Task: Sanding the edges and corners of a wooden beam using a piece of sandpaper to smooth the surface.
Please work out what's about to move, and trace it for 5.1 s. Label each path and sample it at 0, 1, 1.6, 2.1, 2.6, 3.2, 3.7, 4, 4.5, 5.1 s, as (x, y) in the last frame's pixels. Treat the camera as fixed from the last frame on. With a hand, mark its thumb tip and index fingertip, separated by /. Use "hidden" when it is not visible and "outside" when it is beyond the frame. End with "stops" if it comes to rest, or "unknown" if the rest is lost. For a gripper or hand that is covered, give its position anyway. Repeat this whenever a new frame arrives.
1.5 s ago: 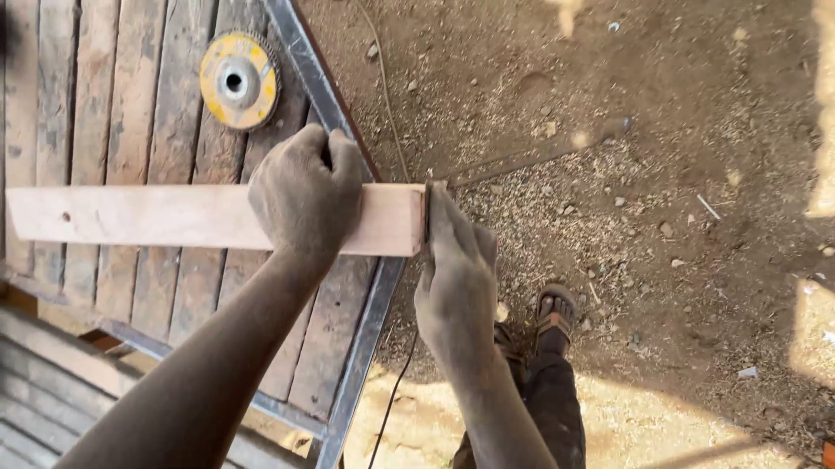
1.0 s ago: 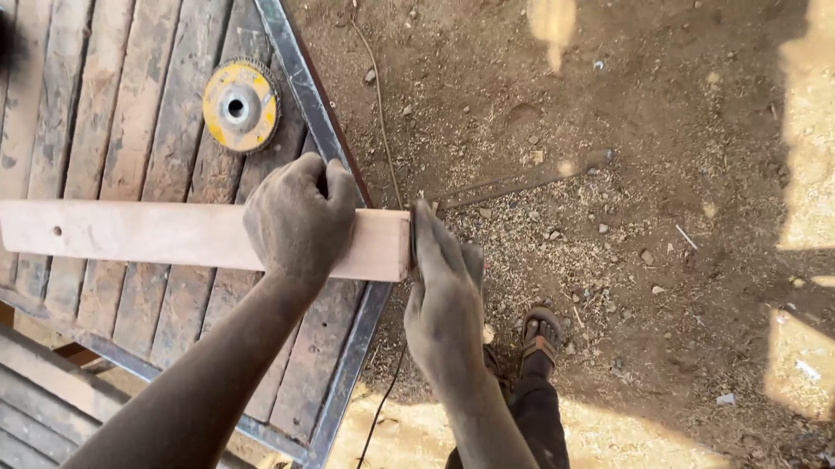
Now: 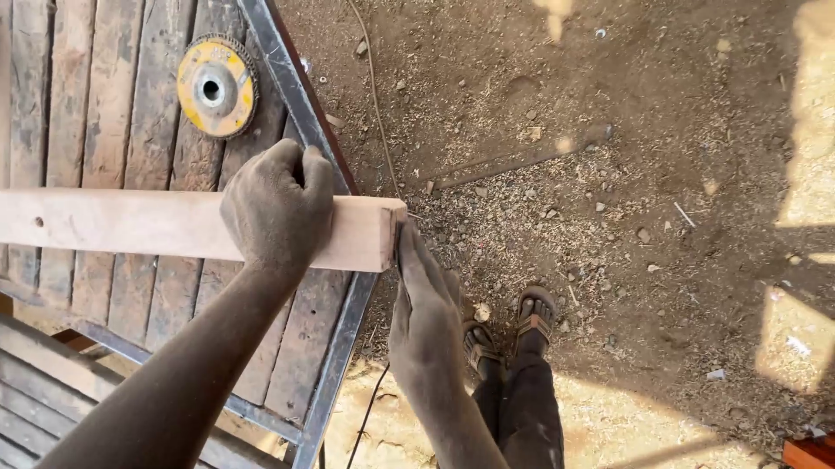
pale wooden beam with drilled holes: (196, 225) (200, 230) (189, 231) (177, 230) (178, 231) (187, 224) (194, 219) (213, 217) (203, 217) (182, 222)
folded dark sandpaper: (398, 245) (407, 238) (405, 255) (404, 255) (406, 257) (403, 256) (407, 255) (414, 261) (389, 262) (393, 221)
right hand: (407, 288)/(405, 232) (411, 270)/(420, 218) (390, 294)/(418, 239) (402, 281)/(411, 240) (404, 277)/(412, 237) (400, 277)/(412, 231) (396, 275)/(417, 232) (409, 278)/(421, 244) (411, 293)/(399, 241) (399, 252)/(402, 204)

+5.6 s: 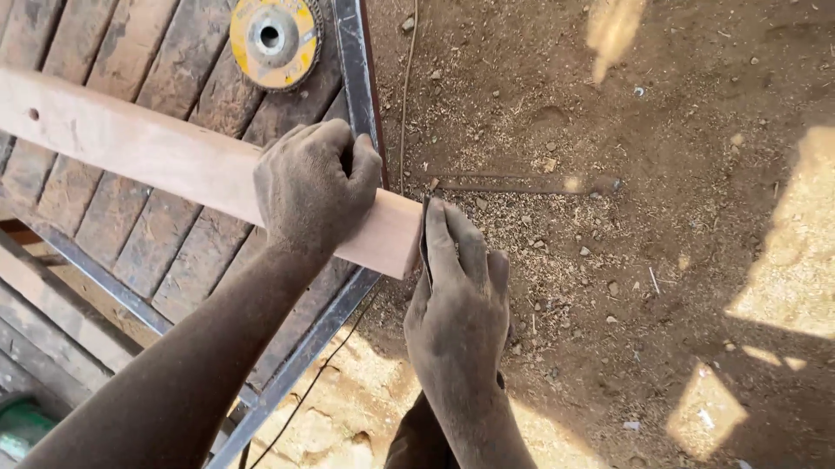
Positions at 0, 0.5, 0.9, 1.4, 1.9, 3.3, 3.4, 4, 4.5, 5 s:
pale wooden beam with drilled holes: (202, 167) (148, 150) (145, 151) (141, 150) (160, 160) (167, 158) (165, 157) (154, 153) (148, 156) (149, 160)
folded dark sandpaper: (425, 234) (422, 212) (420, 195) (429, 194) (460, 258) (462, 231) (465, 228) (456, 237) (412, 225) (415, 227)
left hand: (361, 142)/(342, 171) (368, 141)/(349, 161) (369, 139)/(352, 157) (366, 137)/(350, 150) (365, 143)/(350, 161) (371, 140)/(352, 164) (370, 136)/(352, 162) (361, 134)/(344, 162) stops
right hand: (429, 265)/(431, 206) (456, 272)/(434, 203) (451, 249)/(433, 190) (456, 253)/(447, 194) (497, 260)/(484, 229) (428, 244)/(474, 193) (431, 249)/(475, 208) (434, 242)/(445, 205) (406, 248)/(420, 211) (402, 263)/(431, 217)

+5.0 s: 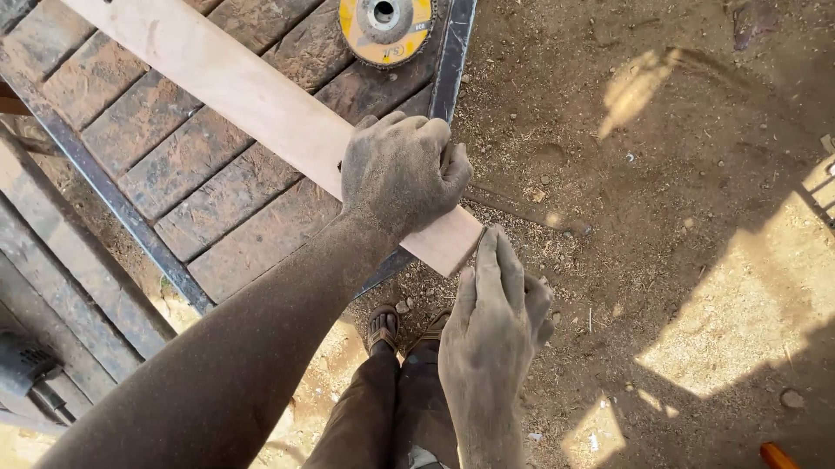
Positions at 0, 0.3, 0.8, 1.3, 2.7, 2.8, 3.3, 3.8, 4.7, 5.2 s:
pale wooden beam with drilled holes: (261, 107) (271, 117) (267, 117) (273, 114) (304, 153) (312, 144) (319, 117) (299, 112) (286, 103) (286, 102)
folded dark sandpaper: (481, 241) (481, 249) (479, 251) (484, 245) (501, 333) (517, 311) (526, 227) (523, 214) (527, 199) (521, 211)
left hand: (456, 145)/(433, 165) (456, 146)/(432, 167) (454, 149)/(432, 171) (459, 147)/(437, 172) (509, 219)/(478, 189) (507, 183)/(450, 173) (485, 132)/(445, 151) (480, 132)/(451, 143) (478, 136)/(454, 131) (478, 137)/(454, 132)
right hand: (468, 269)/(492, 234) (476, 271)/(491, 233) (472, 274)/(489, 239) (476, 262)/(494, 227) (498, 351)/(500, 315) (509, 327)/(519, 290) (525, 235)/(536, 205) (516, 228)/(532, 194) (518, 213)/(535, 180) (510, 230)/(530, 195)

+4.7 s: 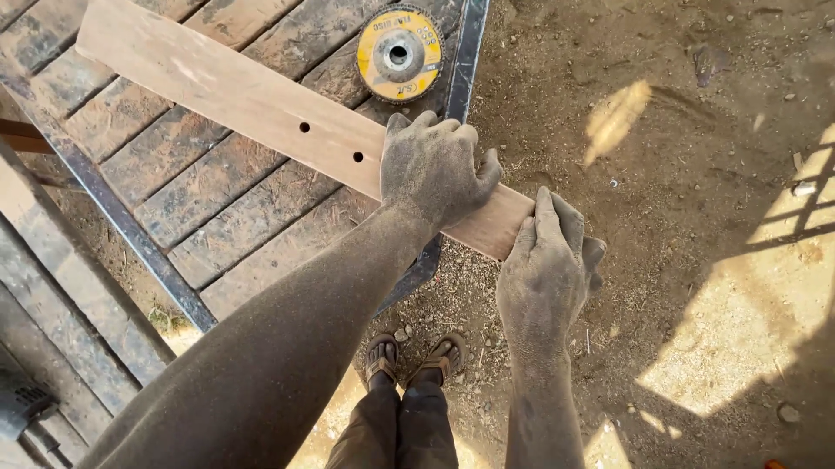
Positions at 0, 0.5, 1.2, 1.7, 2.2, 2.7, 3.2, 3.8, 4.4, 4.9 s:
pale wooden beam with drilled holes: (311, 130) (310, 129) (307, 133) (318, 143) (311, 163) (347, 129) (334, 113) (328, 102) (321, 105) (322, 106)
folded dark sandpaper: (536, 215) (532, 226) (524, 251) (470, 358) (502, 370) (547, 284) (561, 261) (547, 267) (552, 266) (546, 293)
left hand: (489, 158)/(466, 154) (489, 159)/(466, 156) (492, 152)/(464, 158) (501, 271)/(524, 194) (508, 286)/(527, 215) (523, 164)/(479, 175) (531, 167)/(489, 168) (531, 163)/(492, 162) stops
right hand: (529, 228)/(543, 198) (523, 244)/(540, 211) (494, 269)/(520, 240) (468, 366)/(474, 342) (497, 378)/(502, 350) (535, 285)/(553, 261) (519, 279)/(539, 245) (500, 289)/(524, 255) (509, 288)/(532, 249) (534, 295)/(564, 263)

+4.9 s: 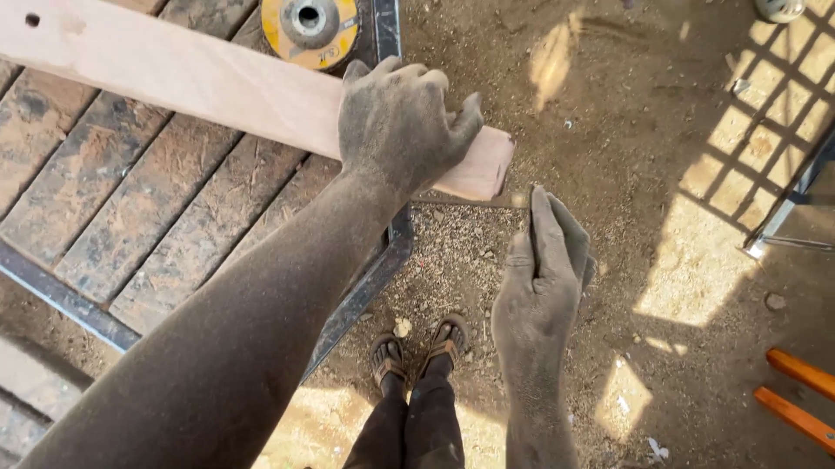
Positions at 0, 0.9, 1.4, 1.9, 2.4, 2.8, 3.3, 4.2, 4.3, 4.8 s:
pale wooden beam with drilled holes: (228, 85) (218, 74) (244, 63) (265, 36) (283, 28) (290, 36) (294, 54) (249, 32) (247, 31) (230, 37)
folded dark sandpaper: (532, 232) (578, 185) (508, 204) (549, 138) (520, 122) (520, 133) (520, 134) (530, 142) (528, 140) (522, 135)
left hand: (478, 94)/(438, 114) (464, 97)/(438, 100) (468, 82)/(438, 103) (455, 84)/(438, 96) (454, 87)/(439, 99) (452, 87)/(439, 101) (449, 88)/(435, 105) (456, 83)/(436, 97) (458, 81)/(438, 95) (457, 82)/(437, 87)
right hand: (520, 237)/(543, 194) (512, 161)/(514, 129) (513, 200)/(507, 175) (562, 142)/(557, 149) (545, 141)/(518, 139) (548, 150)/(530, 156) (544, 155)/(526, 156) (541, 114)/(538, 138) (540, 110)/(538, 137) (530, 106)/(515, 140)

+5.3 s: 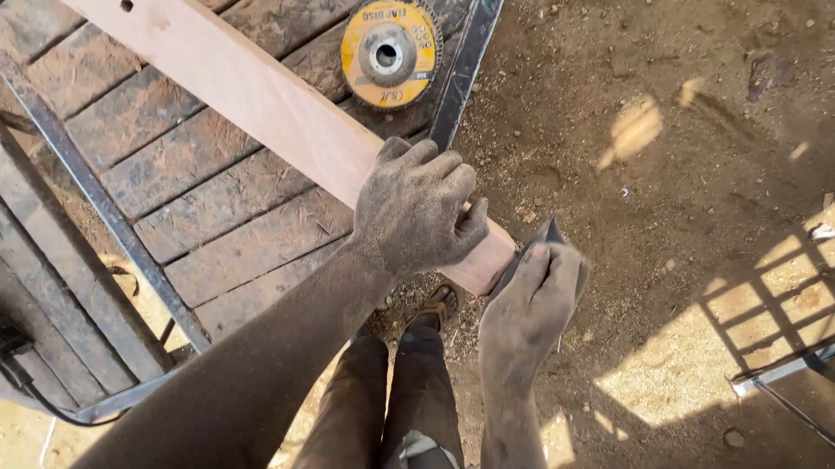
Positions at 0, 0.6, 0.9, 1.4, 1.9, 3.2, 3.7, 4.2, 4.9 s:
pale wooden beam with drilled holes: (277, 109) (282, 115) (280, 117) (293, 134) (287, 133) (284, 138) (281, 136) (289, 134) (292, 142)
folded dark sandpaper: (528, 254) (521, 267) (528, 262) (530, 252) (534, 229) (526, 276) (511, 267) (480, 304) (504, 281)
right hand: (545, 251)/(525, 260) (527, 273)/(505, 287) (533, 275)/(510, 297) (537, 251)/(523, 271) (544, 227)/(530, 255) (560, 252)/(540, 288) (520, 271)/(505, 284) (488, 308)/(468, 333) (525, 276)/(503, 307)

